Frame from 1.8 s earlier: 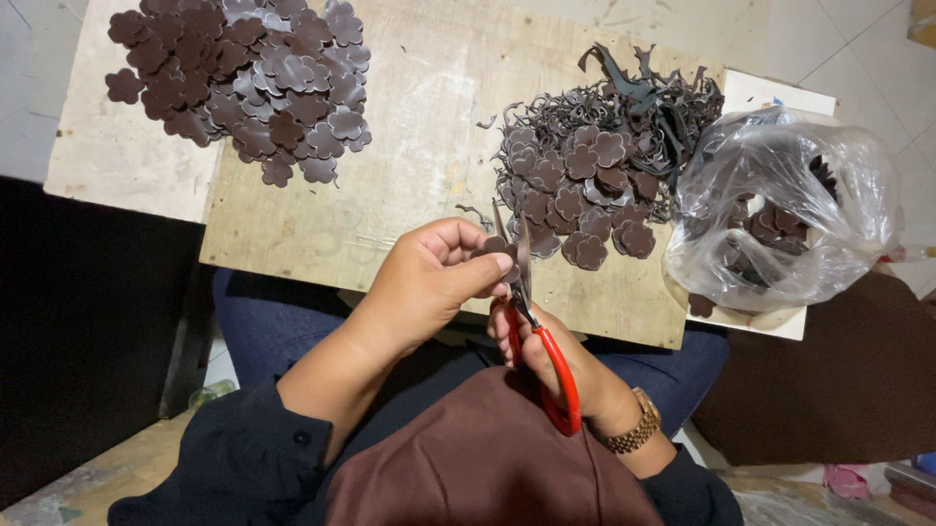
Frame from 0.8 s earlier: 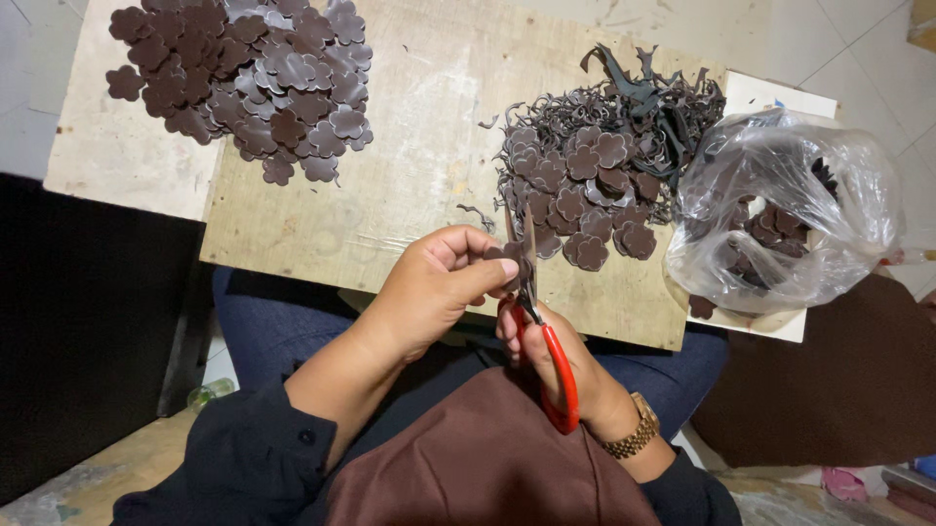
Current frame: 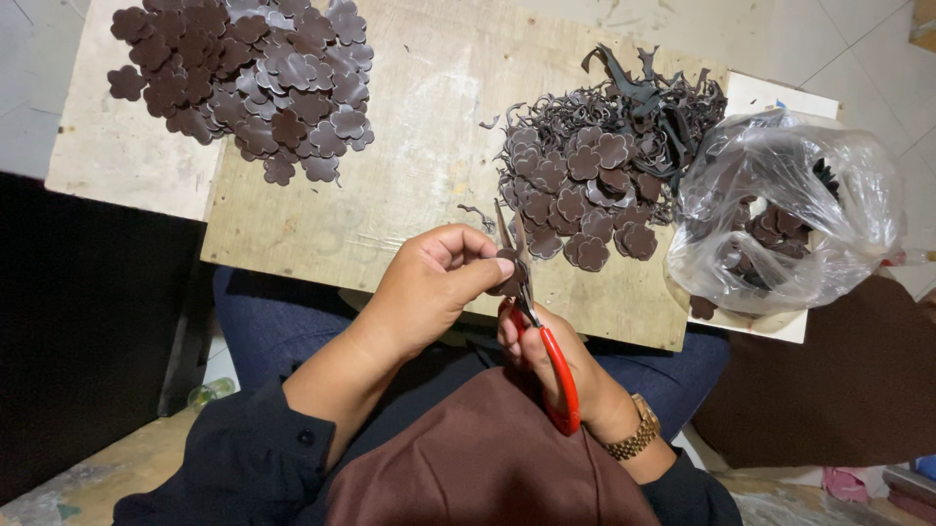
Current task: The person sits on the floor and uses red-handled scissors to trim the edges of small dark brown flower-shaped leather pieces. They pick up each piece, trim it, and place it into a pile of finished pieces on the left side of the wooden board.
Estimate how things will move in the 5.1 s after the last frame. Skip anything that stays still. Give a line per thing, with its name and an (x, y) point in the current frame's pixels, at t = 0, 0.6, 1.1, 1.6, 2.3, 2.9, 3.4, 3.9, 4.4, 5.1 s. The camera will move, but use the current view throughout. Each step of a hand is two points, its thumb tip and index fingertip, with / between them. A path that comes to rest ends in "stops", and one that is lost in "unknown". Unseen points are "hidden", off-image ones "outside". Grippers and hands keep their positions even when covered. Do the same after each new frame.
red-handled scissors: (531, 317) (530, 317) (529, 319) (526, 321) (525, 318) (562, 296) (607, 280) (640, 272) (640, 255) (628, 253)
brown leather flower piece: (505, 272) (497, 272) (490, 269) (483, 265) (483, 264) (465, 244) hidden hidden hidden hidden
left hand: (504, 266)/(499, 265) (495, 259)/(493, 262) (491, 257)/(489, 258) (487, 252)/(485, 255) (486, 251)/(484, 254) (469, 243)/(469, 241) (390, 147)/(311, 83) (509, 277)/(467, 182) (567, 236)/(549, 163) (556, 223)/(549, 191)
right hand: (530, 333)/(506, 343) (529, 330)/(514, 350) (529, 331)/(514, 351) (530, 337)/(505, 346) (521, 331)/(508, 350) (556, 304)/(543, 323) (604, 285)/(580, 299) (623, 264)/(608, 284) (622, 242)/(609, 262) (609, 236)/(597, 259)

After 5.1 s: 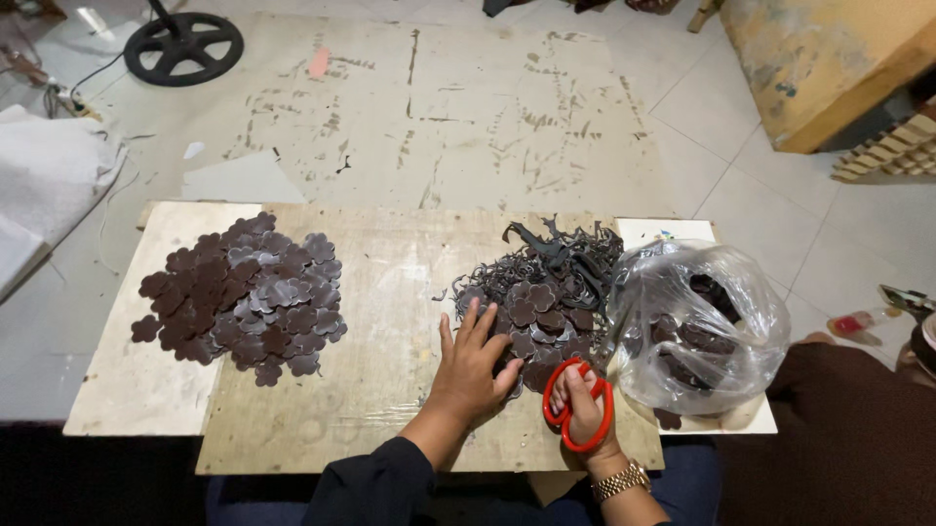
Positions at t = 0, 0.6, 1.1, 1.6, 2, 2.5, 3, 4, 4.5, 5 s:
left hand: (520, 366)/(506, 339) (544, 344)/(529, 313) outside/(839, 495) outside (586, 389)/(598, 357) (582, 408)/(584, 383) unknown
right hand: (571, 367)/(568, 390) (572, 366)/(569, 388) (565, 391)/(562, 412) (571, 377)/(568, 391) stops

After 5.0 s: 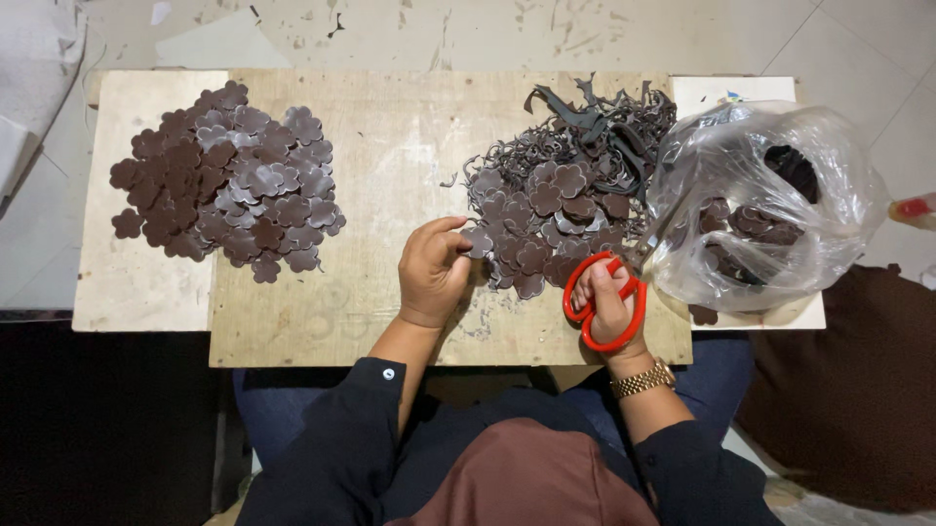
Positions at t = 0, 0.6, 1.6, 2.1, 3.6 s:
red-handled scissors: (622, 273) (621, 269) (577, 261) (541, 295) (539, 326)
brown leather flower piece: (477, 243) (475, 236) (506, 229) (504, 236) (506, 250)
left hand: (460, 253)/(465, 244) (464, 244)/(472, 219) (491, 236)/(490, 222) (493, 241)/(488, 223) (496, 257)/(479, 251)
right hand: (599, 265)/(592, 285) (600, 261)/(594, 280) (530, 273)/(523, 301) (497, 314)/(506, 309) (527, 351)/(496, 328)

